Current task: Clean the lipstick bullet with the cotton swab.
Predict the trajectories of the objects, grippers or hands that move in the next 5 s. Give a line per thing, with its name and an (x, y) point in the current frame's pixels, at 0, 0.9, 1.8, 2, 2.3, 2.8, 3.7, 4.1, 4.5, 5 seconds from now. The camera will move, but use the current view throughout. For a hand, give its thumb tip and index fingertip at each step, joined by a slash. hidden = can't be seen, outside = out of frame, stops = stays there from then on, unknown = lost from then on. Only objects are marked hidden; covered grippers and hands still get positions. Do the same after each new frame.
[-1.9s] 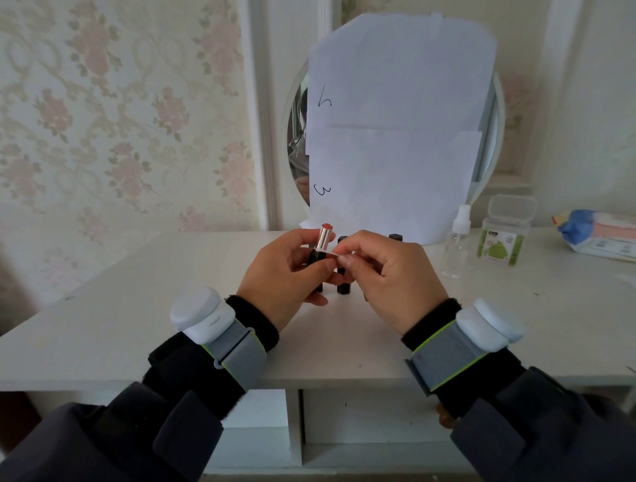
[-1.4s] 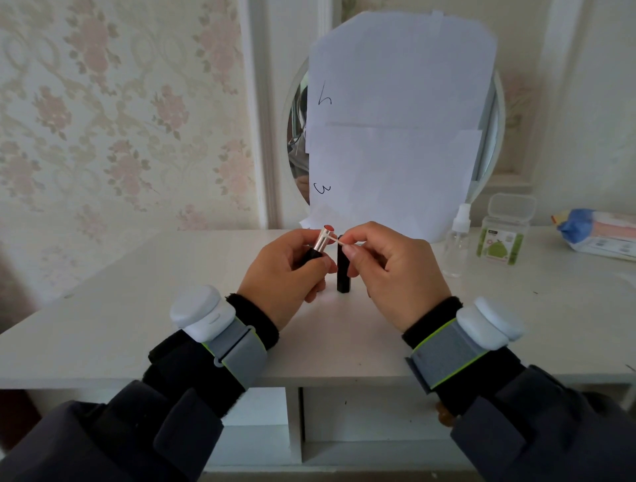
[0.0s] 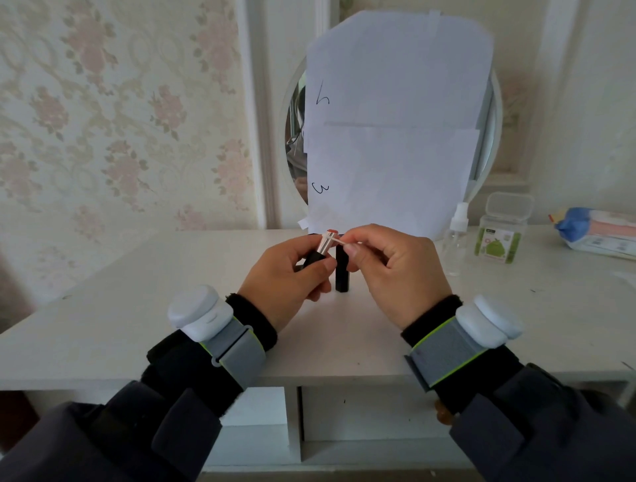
white cotton swab: (340, 241) (333, 255) (343, 242) (342, 243) (337, 250) (340, 242) (336, 244) (331, 252) (343, 239) (336, 244)
left hand: (330, 258)/(344, 249) (332, 257)/(327, 241) (324, 246)/(333, 246) (325, 247)/(334, 246) (331, 260)/(336, 244) (325, 254)/(337, 243) (313, 243)/(337, 245) (310, 239)/(335, 249) (325, 244)/(337, 248) (309, 237)/(336, 255)
right hand: (350, 242)/(341, 242) (343, 256)/(335, 258) (352, 242)/(343, 245) (351, 245)/(343, 247) (344, 249)/(337, 250) (352, 244)/(344, 248) (344, 250)/(340, 253) (339, 256)/(333, 258) (350, 242)/(345, 246) (346, 248)/(343, 251)

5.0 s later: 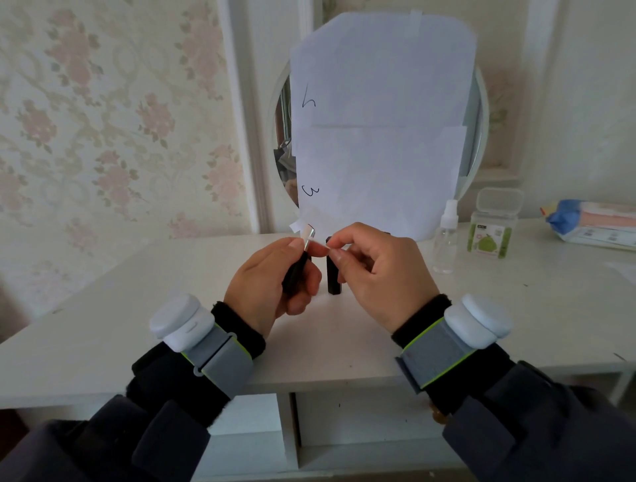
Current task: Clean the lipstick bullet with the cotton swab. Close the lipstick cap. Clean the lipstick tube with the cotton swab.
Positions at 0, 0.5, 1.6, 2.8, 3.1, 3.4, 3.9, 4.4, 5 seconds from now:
black lipstick with silver sleeve: (300, 261) (296, 266) (316, 263) (349, 270) (348, 272) (348, 275) (338, 287) stops
white cotton swab: (324, 246) (316, 254) (352, 256) (365, 252) (364, 256) (367, 253) (385, 230) (352, 242) (313, 255)
black lipstick cap: hidden hidden (274, 282) (274, 282) (275, 289) (271, 280) (266, 250) (273, 254) (283, 252)
left hand: (297, 240)/(325, 258) (301, 237)/(306, 263) (341, 289)/(338, 274) (275, 266)/(273, 251) (292, 286)/(287, 267) (290, 276)/(290, 268) (301, 265)/(297, 244) (297, 262)/(294, 241) (276, 254)/(288, 243)
right hand: (334, 250)/(331, 254) (326, 255)/(321, 257) (314, 263)/(334, 271) (344, 254)/(362, 273) (343, 259)/(363, 276) (337, 255)/(356, 266) (340, 227)/(369, 242) (338, 240)/(336, 257) (326, 257)/(300, 245)

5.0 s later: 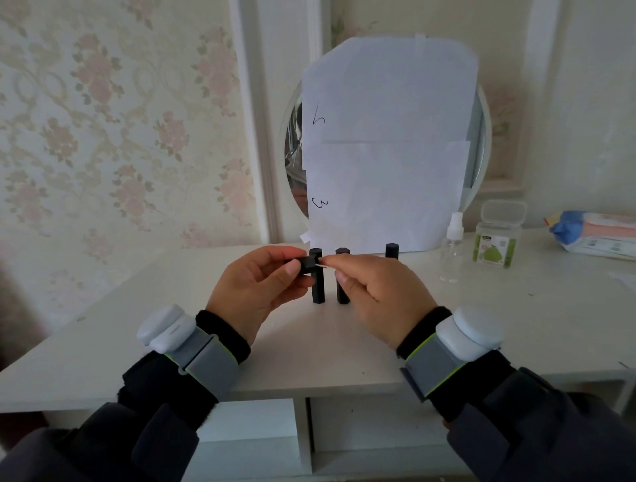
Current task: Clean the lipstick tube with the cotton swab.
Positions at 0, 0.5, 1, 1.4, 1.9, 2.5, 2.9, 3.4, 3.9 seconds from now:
white cotton swab: (327, 266) (330, 273) (332, 271) (332, 274) (331, 259) (332, 271) (327, 281) (333, 272) (333, 275)
black lipstick cap: (306, 265) (305, 269) (314, 277) (315, 274) (299, 266) (310, 273) (307, 280) (319, 280) (312, 277)
left hand: (291, 265)/(302, 255) (302, 277)/(304, 258) (307, 280)/(314, 267) (302, 270)/(314, 268) (285, 254)/(302, 260) (299, 264)/(309, 261) (297, 257)/(306, 274) (306, 266)/(315, 268) (307, 281)/(312, 263)
right hand: (339, 268)/(314, 256) (342, 273)/(337, 275) (338, 269)/(335, 275) (339, 268)/(340, 274) (348, 257)/(345, 268) (342, 266)/(341, 277) (336, 274)/(333, 286) (336, 270)/(342, 275) (339, 272)/(340, 280)

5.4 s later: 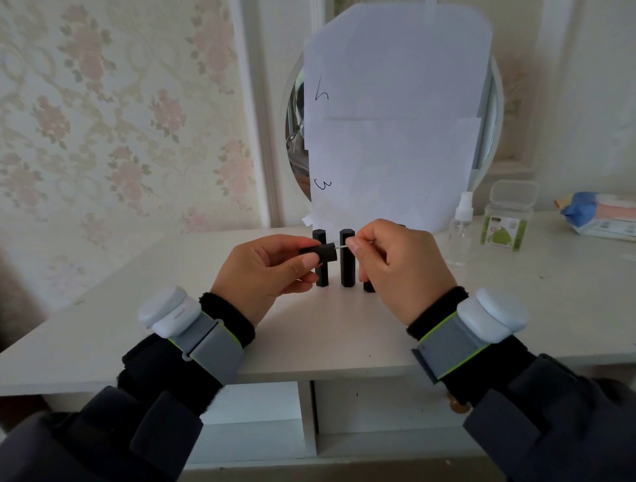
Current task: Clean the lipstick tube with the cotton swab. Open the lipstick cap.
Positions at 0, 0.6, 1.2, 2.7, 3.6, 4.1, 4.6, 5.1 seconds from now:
white cotton swab: (343, 246) (341, 248) (336, 262) (344, 232) (403, 211) (407, 225) (410, 236) (407, 245)
black lipstick cap: (319, 253) (323, 257) (317, 257) (290, 239) (285, 271) (289, 268) stops
left hand: (311, 259)/(318, 244) (309, 256)/(316, 243) (307, 261)/(312, 244) (272, 234)/(283, 227) (273, 261)/(290, 256) (288, 269)/(289, 245) (290, 271)/(282, 240) (276, 252)/(274, 218)
right hand: (353, 235)/(356, 251) (352, 240)/(351, 256) (341, 256)/(342, 268) (365, 227)/(368, 239) (431, 189)/(412, 202) (434, 192)/(423, 201) (396, 245)/(413, 221) (388, 244)/(402, 256)

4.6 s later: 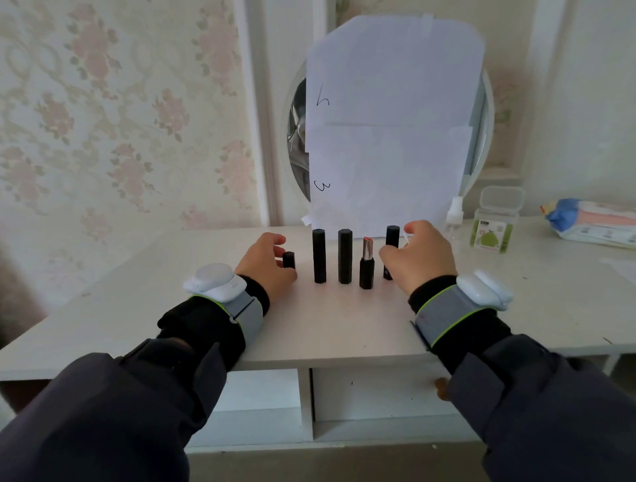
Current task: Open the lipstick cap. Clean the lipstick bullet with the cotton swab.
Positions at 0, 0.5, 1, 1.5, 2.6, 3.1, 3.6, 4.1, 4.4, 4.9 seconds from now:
white cotton swab: (403, 237) (401, 245) (406, 228) (394, 235) hidden (376, 255) (367, 257) (359, 259) (354, 260) (353, 261)
black lipstick with silver sleeve: (390, 258) (389, 252) (400, 225) (387, 232) (351, 253) (360, 234) (375, 218) (347, 234) (338, 245) (337, 245)
black lipstick cap: (393, 237) (392, 232) (398, 199) (376, 208) (310, 228) (307, 270) (286, 277) (296, 294) stops
left hand: (290, 268)/(283, 238) (278, 249)/(276, 217) (294, 235)/(297, 215) (299, 235)/(304, 219) (305, 219)/(301, 220) (310, 254)/(299, 263) (296, 273)/(287, 275) (317, 238)/(308, 247) (337, 225)/(325, 240) (329, 226)/(334, 224)
right hand: (391, 245)/(407, 223) (383, 244)/(396, 255) (385, 209)/(394, 220) (370, 219)/(374, 229) (333, 250)/(339, 248) (347, 229)/(353, 244) (358, 218)/(368, 221) (326, 248)/(344, 231) (320, 255)/(332, 244) (320, 254)/(321, 246)

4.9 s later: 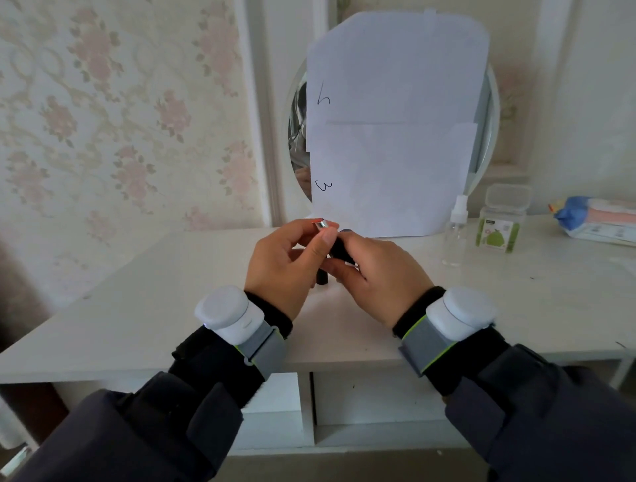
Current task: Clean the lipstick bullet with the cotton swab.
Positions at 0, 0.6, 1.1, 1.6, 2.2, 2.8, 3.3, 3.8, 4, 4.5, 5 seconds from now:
white cotton swab: (355, 262) (353, 264) (360, 245) (366, 226) (367, 212) (369, 225) (342, 237) (338, 241) (339, 240) (347, 230) (343, 239)
black lipstick with silver sleeve: (338, 245) (338, 243) (335, 243) (313, 239) (326, 242) (334, 252) (323, 245) (320, 243) (320, 243) (325, 248) (323, 248)
left hand: (329, 226)/(335, 224) (330, 231)/(339, 226) (330, 230)/(340, 235) (307, 222)/(322, 227) (338, 242)/(332, 226) (340, 251)/(345, 240) (326, 244)/(332, 230) (321, 243)/(329, 228) (323, 244)/(330, 229) (334, 249)/(336, 235) (341, 249)/(334, 234)
right hand: (320, 255)/(322, 247) (321, 249)/(318, 249) (318, 252)/(320, 264) (358, 227)/(354, 238) (369, 212)/(361, 223) (372, 217)/(376, 220) (349, 240)/(343, 240) (350, 241)/(338, 241) (352, 239)/(340, 239) (357, 230)/(345, 229) (352, 239)/(340, 239)

